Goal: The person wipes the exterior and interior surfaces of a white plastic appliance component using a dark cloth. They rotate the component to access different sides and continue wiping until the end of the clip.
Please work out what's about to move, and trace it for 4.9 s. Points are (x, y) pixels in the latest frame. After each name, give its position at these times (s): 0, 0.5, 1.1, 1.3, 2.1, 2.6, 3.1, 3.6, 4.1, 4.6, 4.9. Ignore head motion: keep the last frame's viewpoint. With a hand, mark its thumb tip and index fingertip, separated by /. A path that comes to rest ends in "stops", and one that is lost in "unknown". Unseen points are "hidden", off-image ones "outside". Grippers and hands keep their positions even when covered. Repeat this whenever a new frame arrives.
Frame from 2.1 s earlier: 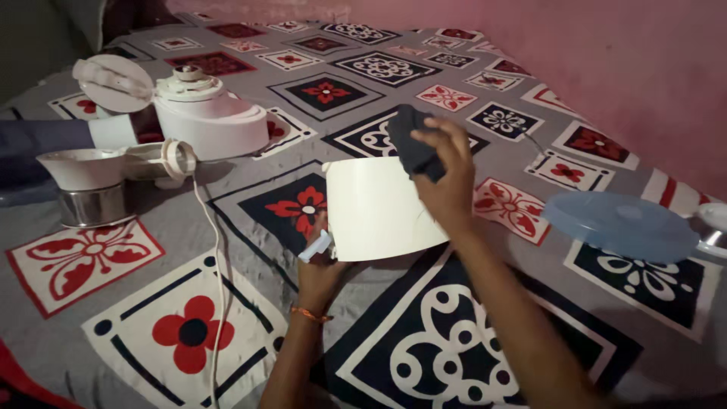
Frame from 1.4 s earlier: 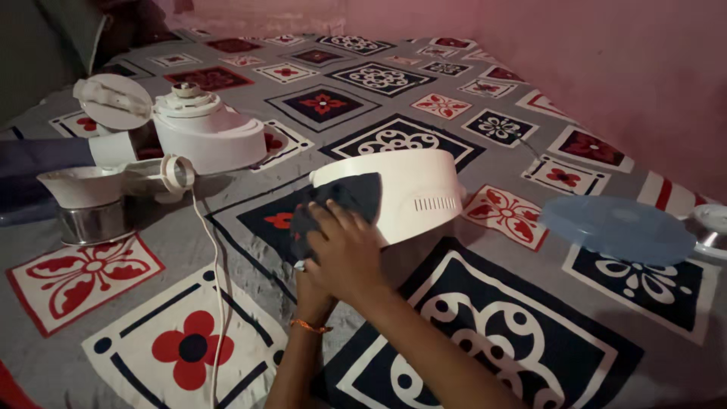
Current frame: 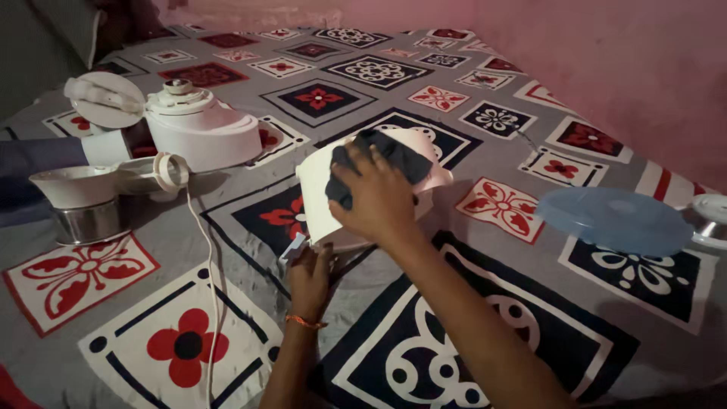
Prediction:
white plastic juicer housing: (369, 191) (376, 236) (382, 228) (381, 227) (390, 218) (382, 221) (382, 227) (376, 228) (387, 231) (382, 228) (381, 225)
dark cloth: (377, 165) (351, 155) (359, 158) (350, 162) (343, 206) (342, 245) (384, 251) (396, 191) (437, 245) (385, 261) (370, 233)
left hand: (327, 248)/(330, 248) (303, 254)/(306, 253) (300, 230)/(326, 216) (306, 233)/(325, 218) (306, 230)/(331, 222) (299, 235)/(327, 232) (318, 245)/(325, 225) (319, 243)/(325, 227) (321, 248)/(326, 229) (316, 250)/(326, 227) (312, 251)/(331, 230)
right hand: (334, 202)/(337, 166) (348, 177)/(352, 151) (354, 165)/(354, 144) (352, 176)/(343, 149) (316, 253)/(303, 236) (337, 285)/(327, 250) (384, 264)/(381, 239) (401, 218)/(389, 190) (430, 251)/(436, 230) (385, 275)/(385, 256) (368, 232)/(369, 208)

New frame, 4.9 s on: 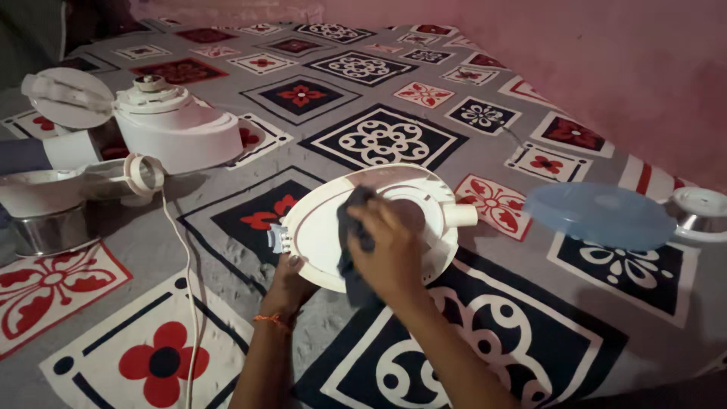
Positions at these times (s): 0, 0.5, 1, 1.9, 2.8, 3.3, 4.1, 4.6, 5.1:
dark cloth: (357, 236) (425, 214) (415, 272) (399, 279) (385, 217) (435, 238) (383, 277) (344, 226) (334, 250)
left hand: (297, 256)/(316, 233) (308, 258)/(309, 233) (311, 258)/(304, 237) (309, 259)/(308, 224) (312, 262)/(311, 238) (312, 262)/(308, 229) (312, 259)/(317, 242) (307, 255)/(313, 237) (303, 249)/(315, 236)
right hand: (354, 236)/(354, 210) (429, 222)/(429, 197) (410, 290)/(411, 268) (394, 306)/(396, 288) (384, 220)/(383, 196) (435, 234)/(441, 216) (377, 281)/(374, 264) (335, 249)/(342, 206) (321, 300)/(311, 269)

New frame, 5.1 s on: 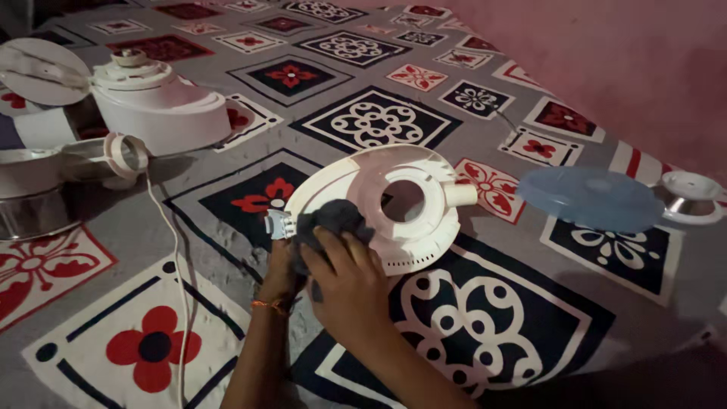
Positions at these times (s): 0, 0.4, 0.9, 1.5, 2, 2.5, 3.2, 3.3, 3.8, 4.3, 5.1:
dark cloth: (328, 229) (384, 256) (480, 216) (457, 215) (472, 216) (387, 169) (327, 222) (340, 226) (397, 251) (360, 225) (435, 234)
left hand: (296, 229)/(307, 216) (303, 250)/(300, 211) (299, 243)/(298, 212) (303, 240)/(304, 209) (305, 241)/(305, 211) (305, 244)/(301, 215) (302, 230)/(303, 208) (305, 236)/(304, 211) (310, 248)/(302, 202) (305, 237)/(300, 211) (307, 244)/(302, 197)
right hand: (315, 280)/(305, 249) (383, 277)/(382, 255) (472, 223)/(483, 198) (451, 192)/(463, 176) (478, 193)/(504, 187) (382, 185)/(404, 140) (311, 268)/(314, 233) (326, 276)/(325, 239) (382, 298)/(388, 233) (363, 257)/(358, 208) (431, 244)/(445, 217)

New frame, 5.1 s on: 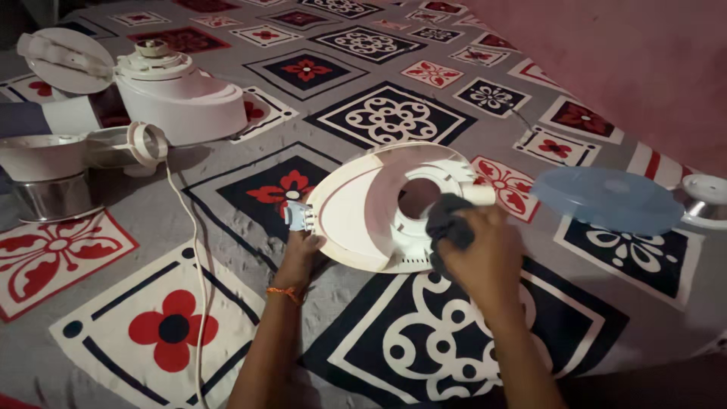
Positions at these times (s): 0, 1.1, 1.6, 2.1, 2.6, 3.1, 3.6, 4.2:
dark cloth: (449, 229) (382, 203) (366, 238) (345, 228) (339, 183) (359, 174) (345, 205) (366, 245)
left hand: (323, 236)/(318, 191) (324, 237)/(321, 207) (321, 237)/(320, 202) (317, 234)/(322, 217) (318, 234)/(321, 201) (320, 234)/(324, 207) (316, 221)/(325, 213) (319, 230)/(322, 210)
right hand: (445, 240)/(459, 214) (377, 204)/(392, 173) (361, 274)/(362, 233) (328, 265)/(321, 226) (337, 214)/(333, 176) (344, 209)/(341, 171) (321, 252)/(310, 218) (350, 290)/(342, 252)

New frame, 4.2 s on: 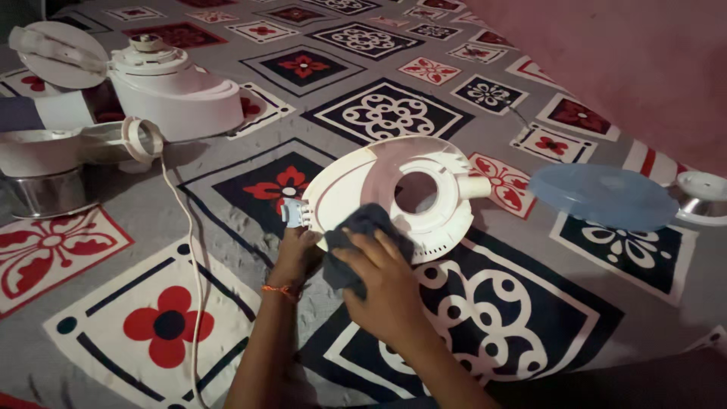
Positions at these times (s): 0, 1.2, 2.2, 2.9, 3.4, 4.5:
dark cloth: (363, 244) (397, 177) (413, 236) (350, 190) (344, 226) (443, 180)
left hand: (316, 229)/(319, 209) (326, 236)/(321, 198) (321, 240)/(318, 192) (317, 230)/(325, 214) (320, 223)/(319, 198) (324, 245)/(320, 195)
right hand: (347, 290)/(338, 251) (398, 200)/(419, 163) (408, 254)/(417, 229) (325, 230)/(330, 189) (327, 263)/(326, 227) (436, 195)/(445, 172)

